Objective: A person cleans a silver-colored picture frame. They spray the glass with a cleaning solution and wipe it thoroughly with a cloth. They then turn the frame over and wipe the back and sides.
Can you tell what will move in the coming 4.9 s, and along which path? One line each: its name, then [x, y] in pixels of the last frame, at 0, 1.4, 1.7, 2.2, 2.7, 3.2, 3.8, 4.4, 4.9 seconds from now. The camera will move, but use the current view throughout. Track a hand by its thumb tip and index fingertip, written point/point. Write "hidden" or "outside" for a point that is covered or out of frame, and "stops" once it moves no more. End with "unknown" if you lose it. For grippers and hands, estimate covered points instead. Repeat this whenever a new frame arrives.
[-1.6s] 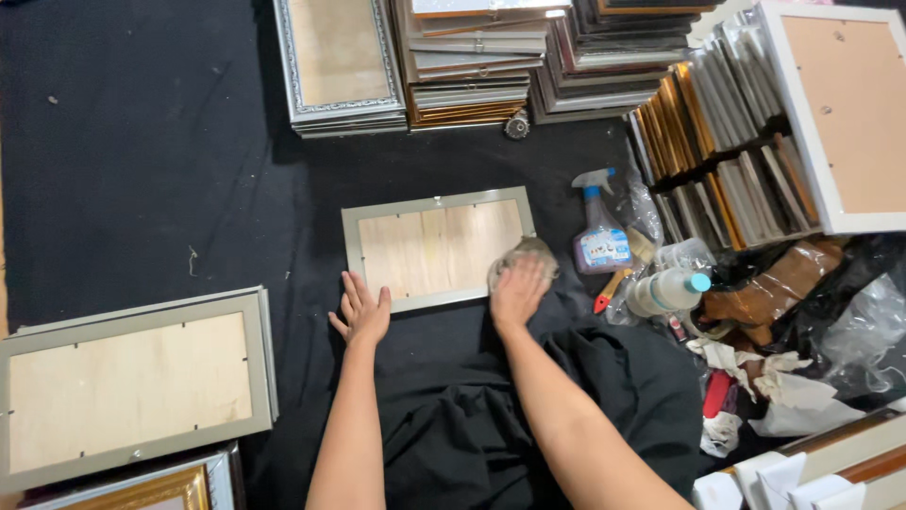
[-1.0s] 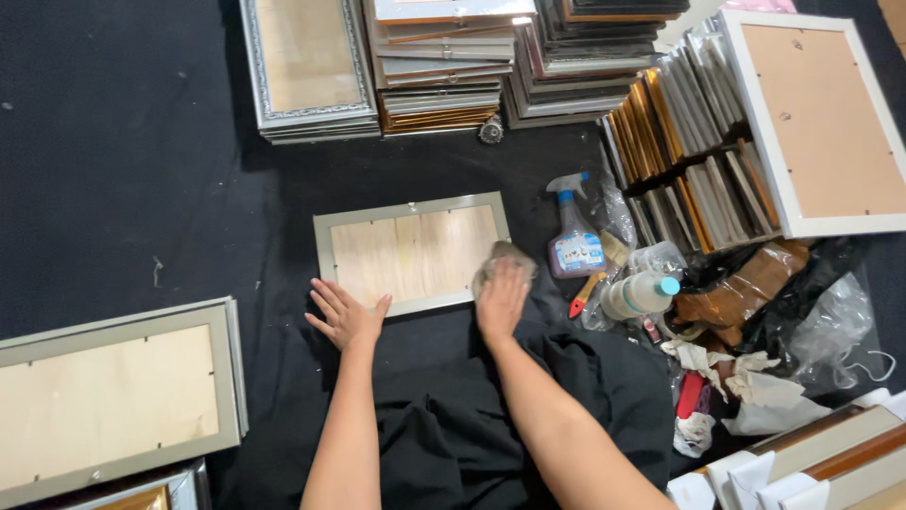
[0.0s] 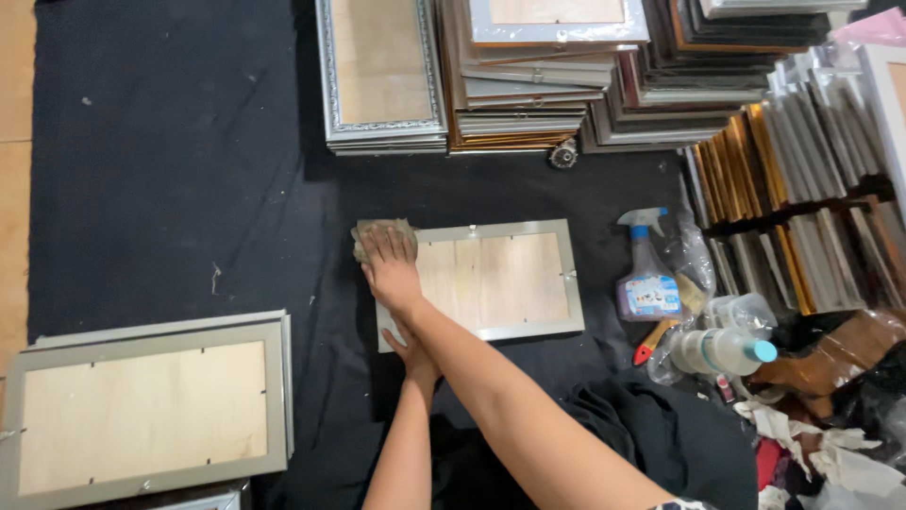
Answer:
gray-brown wiping cloth: [384, 241] [549, 308] [523, 232] [503, 255] [473, 295] [448, 320] [415, 314] [403, 316] [395, 325]
left hand: [448, 341]/[420, 311] [465, 338]/[413, 295] [466, 340]/[414, 296] [466, 339]/[413, 296] [463, 342]/[414, 296] [441, 350]/[388, 297] [427, 352]/[379, 299] [443, 366]/[384, 300] [422, 322]/[399, 305]
right hand: [361, 266]/[362, 232] [539, 332]/[534, 300] [504, 243]/[510, 212] [485, 274]/[484, 244] [462, 325]/[450, 295] [451, 347]/[435, 321] [409, 350]/[397, 321] [408, 328]/[384, 315] [557, 293]/[565, 266]

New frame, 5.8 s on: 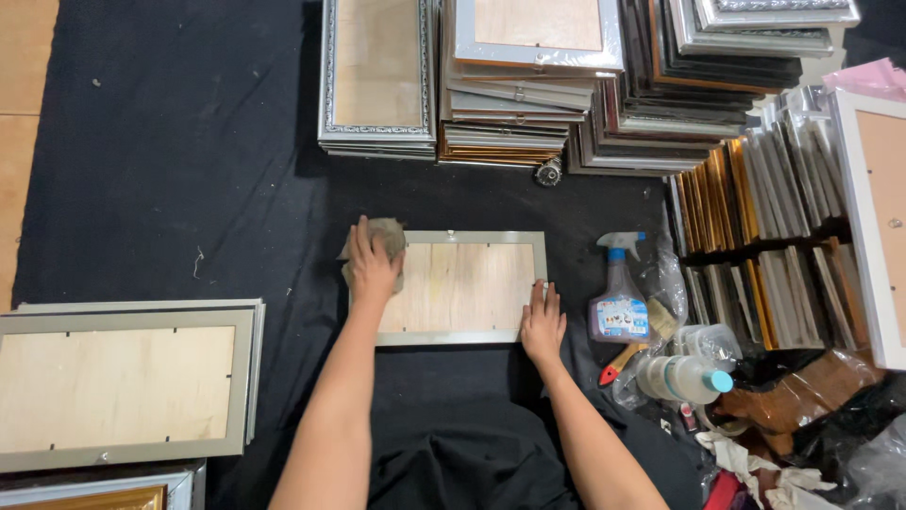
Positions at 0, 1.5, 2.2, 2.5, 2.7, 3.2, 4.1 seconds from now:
gray-brown wiping cloth: [374, 248] [476, 282] [511, 243] [517, 302] [518, 277] [503, 291] [410, 245]
left hand: [403, 252]/[378, 231] [494, 296]/[496, 270] [534, 255]/[534, 229] [542, 329]/[551, 301] [544, 287]/[544, 264] [526, 293]/[529, 274] [417, 240]/[403, 225]
right hand: [526, 307]/[538, 280] [543, 290]/[541, 276] [555, 294]/[556, 280] [563, 292]/[560, 277] [559, 289]/[559, 275] [561, 292]/[552, 276] [536, 293]/[547, 278]

